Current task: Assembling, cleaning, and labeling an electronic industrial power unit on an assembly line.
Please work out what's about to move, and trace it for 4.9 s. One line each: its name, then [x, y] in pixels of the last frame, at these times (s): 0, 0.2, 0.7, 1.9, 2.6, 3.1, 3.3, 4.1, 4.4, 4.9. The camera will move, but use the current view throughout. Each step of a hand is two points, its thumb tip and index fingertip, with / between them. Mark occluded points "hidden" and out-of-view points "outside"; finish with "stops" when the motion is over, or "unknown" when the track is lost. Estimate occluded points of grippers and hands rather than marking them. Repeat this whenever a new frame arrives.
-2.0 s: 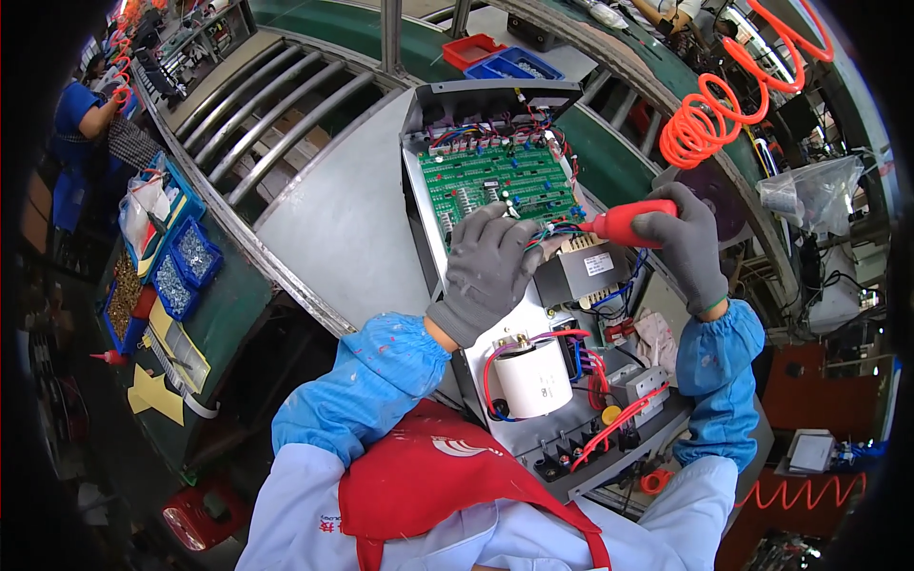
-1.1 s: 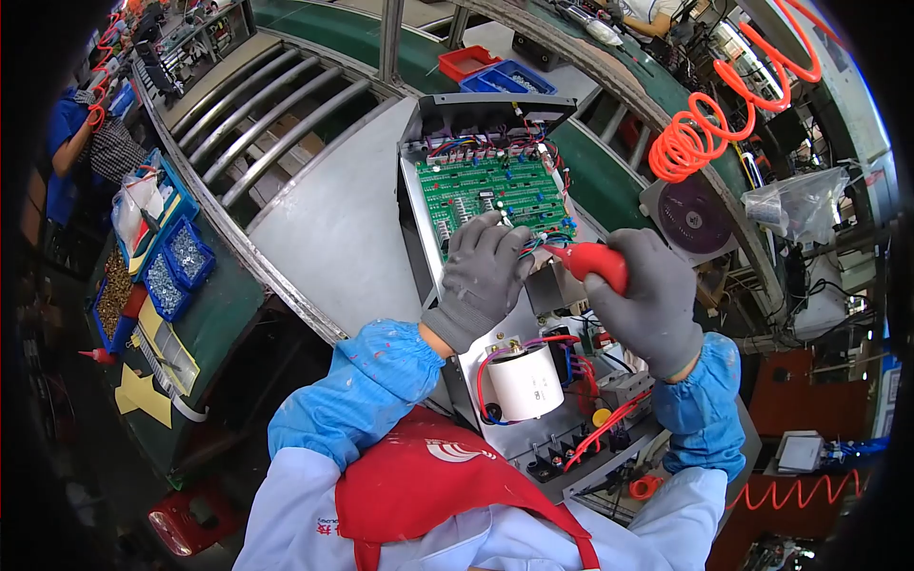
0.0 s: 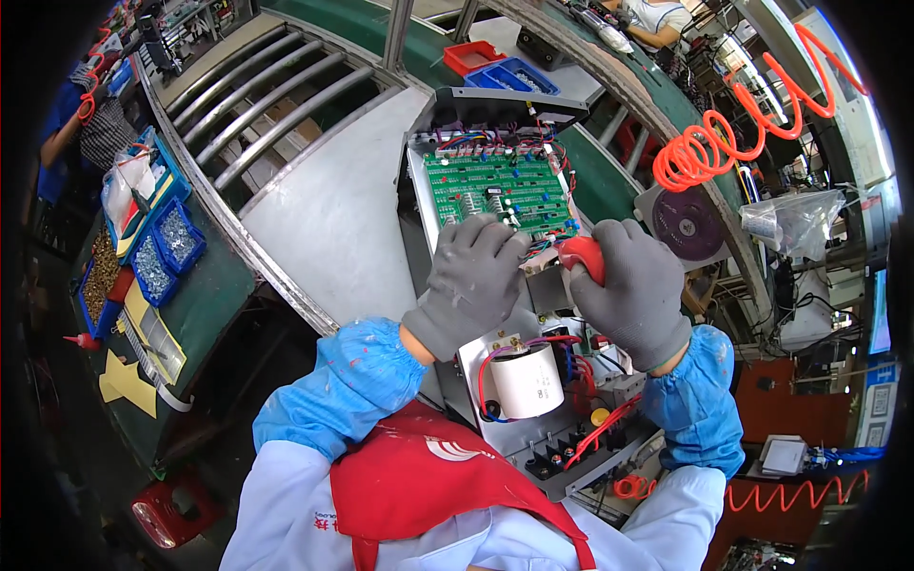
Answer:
red squeeze bottle with nozzle: [581, 257] [580, 255] [595, 270] [540, 287] [541, 282] [546, 293] [539, 292] [540, 292] [536, 294] [530, 303]
left hand: [517, 271]/[523, 239] [504, 272]/[500, 246] [497, 266]/[489, 242] [453, 270]/[444, 247] [448, 275]/[440, 253] [467, 291]/[455, 270] [466, 290]/[456, 268] [465, 292]/[458, 270] [466, 295]/[460, 270] [514, 322]/[515, 315]
right hand: [584, 265]/[599, 246] [582, 265]/[597, 245] [596, 286]/[614, 254] [537, 309]/[558, 283] [536, 302]/[560, 276] [548, 312]/[565, 279] [544, 309]/[558, 277] [546, 310]/[563, 276] [542, 312]/[560, 279] [537, 324]/[552, 292]

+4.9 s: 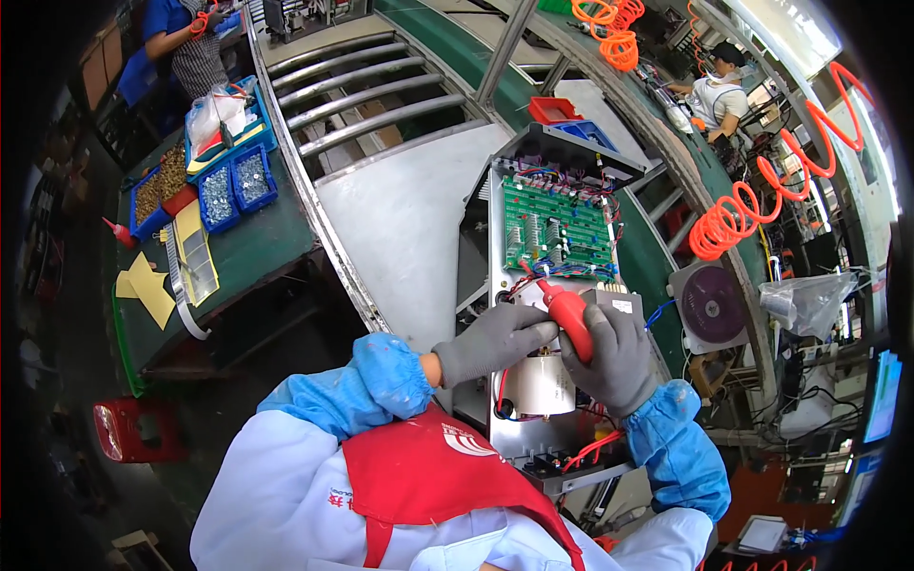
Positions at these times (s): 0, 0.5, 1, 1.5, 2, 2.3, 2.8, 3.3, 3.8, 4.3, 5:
red squeeze bottle with nozzle: [567, 314] [561, 316] [577, 327] [687, 277] [537, 225] [459, 251] [460, 221] [470, 221] [459, 210] [451, 190] [454, 170]
left hand: [548, 331]/[548, 329] [546, 334]/[552, 338] [549, 352]/[561, 340] [492, 332]/[514, 334] [486, 276]/[515, 293] [434, 263]/[457, 285] [448, 212]/[444, 237] [462, 208]/[455, 233] [450, 196]/[443, 222] [445, 173]/[437, 196] [463, 153]/[445, 164]
right hand: [567, 336]/[588, 306] [565, 343]/[575, 317] [583, 351]/[597, 319] [709, 277]/[717, 269] [542, 231]/[578, 237] [446, 253]/[474, 271] [458, 227]/[440, 248] [472, 224]/[454, 242] [460, 214]/[444, 230] [449, 194]/[431, 208] [460, 177]/[443, 182]

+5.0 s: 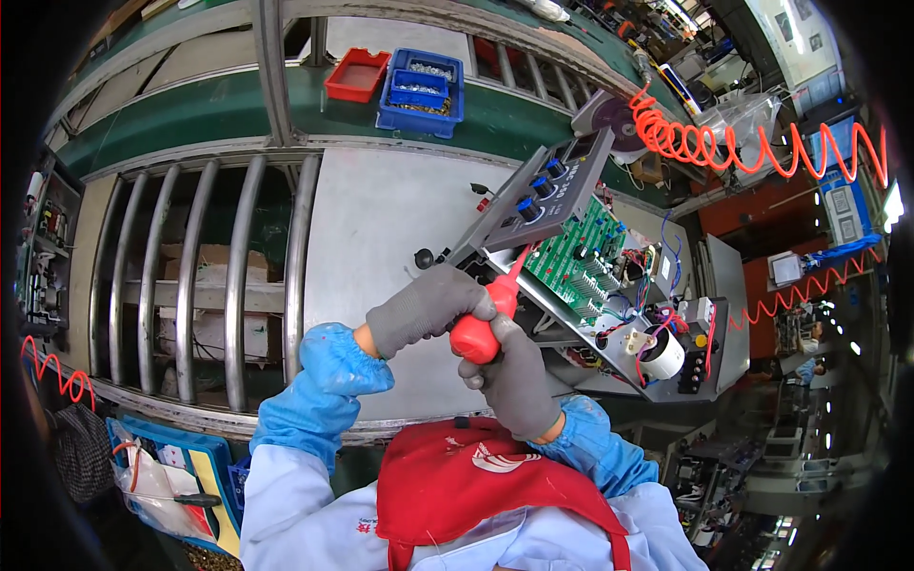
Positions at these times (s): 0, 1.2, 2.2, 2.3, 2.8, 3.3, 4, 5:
red squeeze bottle with nozzle: [488, 317] [461, 332] [491, 326] [494, 322] [487, 322] [508, 367] [517, 385] [575, 399]
left hand: [495, 303]/[472, 321] [453, 322]/[458, 339] [484, 323]/[485, 333] [486, 318]/[488, 326] [482, 322]/[485, 329] [502, 364]/[503, 371] [511, 386]/[513, 387] [569, 404]/[557, 400]
right hand: [502, 316]/[473, 326] [469, 328]/[461, 348] [499, 325]/[491, 341] [502, 319]/[493, 336] [497, 319]/[491, 336] [515, 370]/[504, 380] [523, 388]/[514, 396] [585, 405]/[561, 403]

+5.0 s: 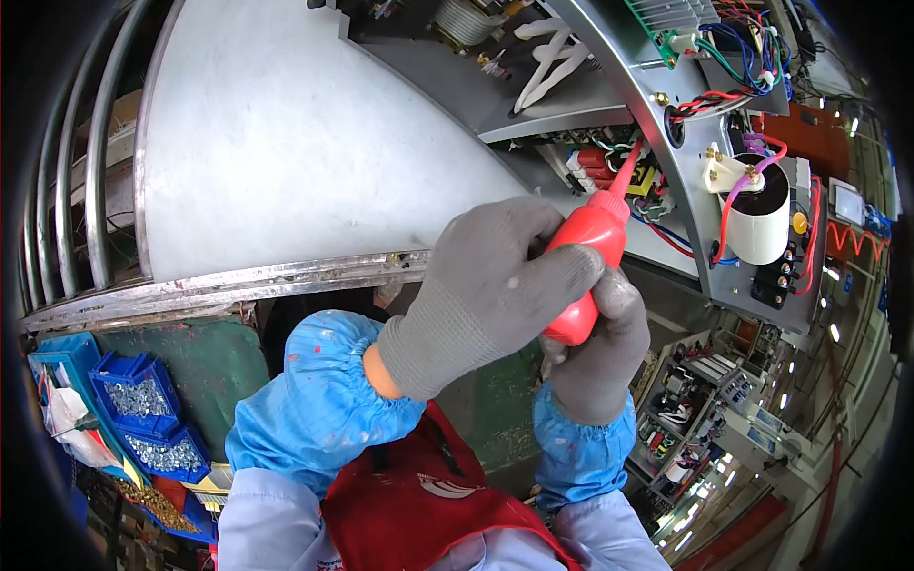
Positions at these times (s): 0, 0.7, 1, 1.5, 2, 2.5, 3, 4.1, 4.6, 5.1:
red squeeze bottle with nozzle: [590, 253] [593, 259] [578, 292] [610, 292] [606, 285] [607, 279] [604, 287] [607, 297] [613, 290] [619, 295]
left hand: [576, 262]/[549, 249] [586, 272]/[557, 261] [576, 316]/[557, 289] [605, 313]/[588, 286] [609, 297]/[584, 280] [616, 293]/[590, 275] [604, 300]/[580, 281] [605, 314]/[589, 291] [610, 302]/[590, 284] [617, 307]/[592, 287]
right hand: [611, 272]/[555, 257] [619, 279]/[566, 265] [602, 311]/[551, 295] [636, 315]/[586, 294] [632, 296]/[587, 287] [633, 295]/[589, 283] [630, 305]/[583, 281] [628, 317]/[583, 294] [637, 308]/[588, 288] [642, 313]/[595, 292]

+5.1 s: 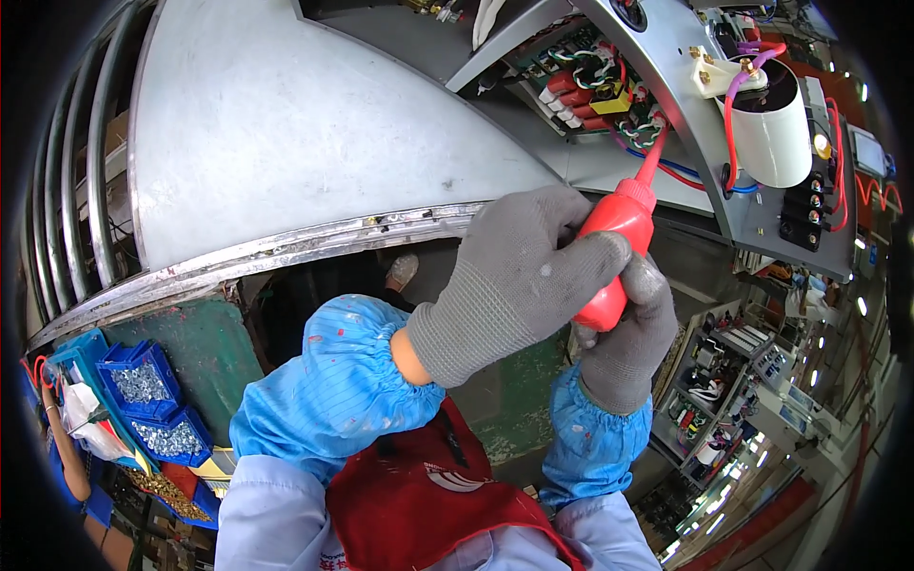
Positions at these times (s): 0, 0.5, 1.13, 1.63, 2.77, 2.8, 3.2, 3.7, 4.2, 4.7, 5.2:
red squeeze bottle with nozzle: [617, 240] [610, 280] [613, 368] [674, 297] [707, 91] [713, 94] [720, 97] stops
open power unit with green circuit board: [631, 57] [631, 57] outside outside outside outside outside outside outside outside hidden
caulking gun with sealant tube: hidden hidden hidden [716, 100] [716, 100] [716, 100] [716, 100] [725, 133] [761, 129] [796, 140] [814, 143]
left hand: [611, 250]/[584, 233] [582, 302]/[564, 266] unknown
right hand: [645, 258]/[588, 238] [607, 303]/[560, 272] [563, 369]/[550, 336] [638, 291]/[634, 279] [694, 111]/[699, 103] [700, 115]/[706, 109] [685, 187]/[686, 196] [726, 190]/[726, 195] [756, 180]/[744, 168] [801, 187]/[780, 178] [793, 283]/[803, 255]

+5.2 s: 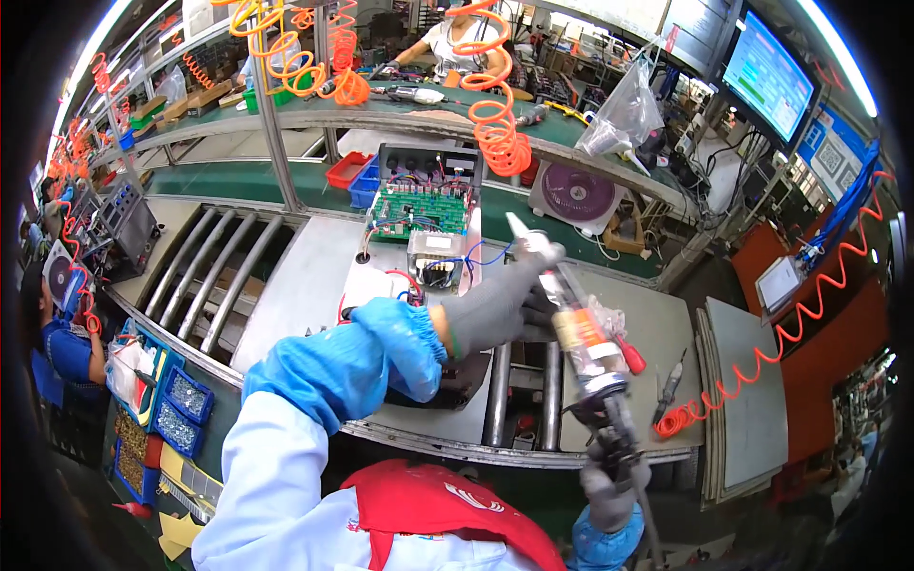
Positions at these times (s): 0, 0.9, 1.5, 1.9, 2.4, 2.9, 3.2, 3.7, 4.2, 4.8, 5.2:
caulking gun with sealant tube: [588, 350] [497, 263] [487, 255] [491, 250] [495, 250] [507, 252] [512, 252] [515, 255] stops
left hand: [557, 251]/[557, 282] [495, 188]/[495, 203] [483, 180]/[487, 189] [486, 178]/[488, 190] [494, 178]/[492, 192] [507, 183]/[503, 200] [513, 185]/[507, 201] [515, 187]/[506, 202] stops
right hand: [582, 464]/[598, 441] [542, 342]/[542, 303] [522, 335]/[529, 292] [524, 328]/[533, 294] [525, 332]/[537, 307] [521, 343]/[537, 316] [532, 337]/[540, 314] [532, 336]/[538, 316] [521, 345]/[536, 321] stops

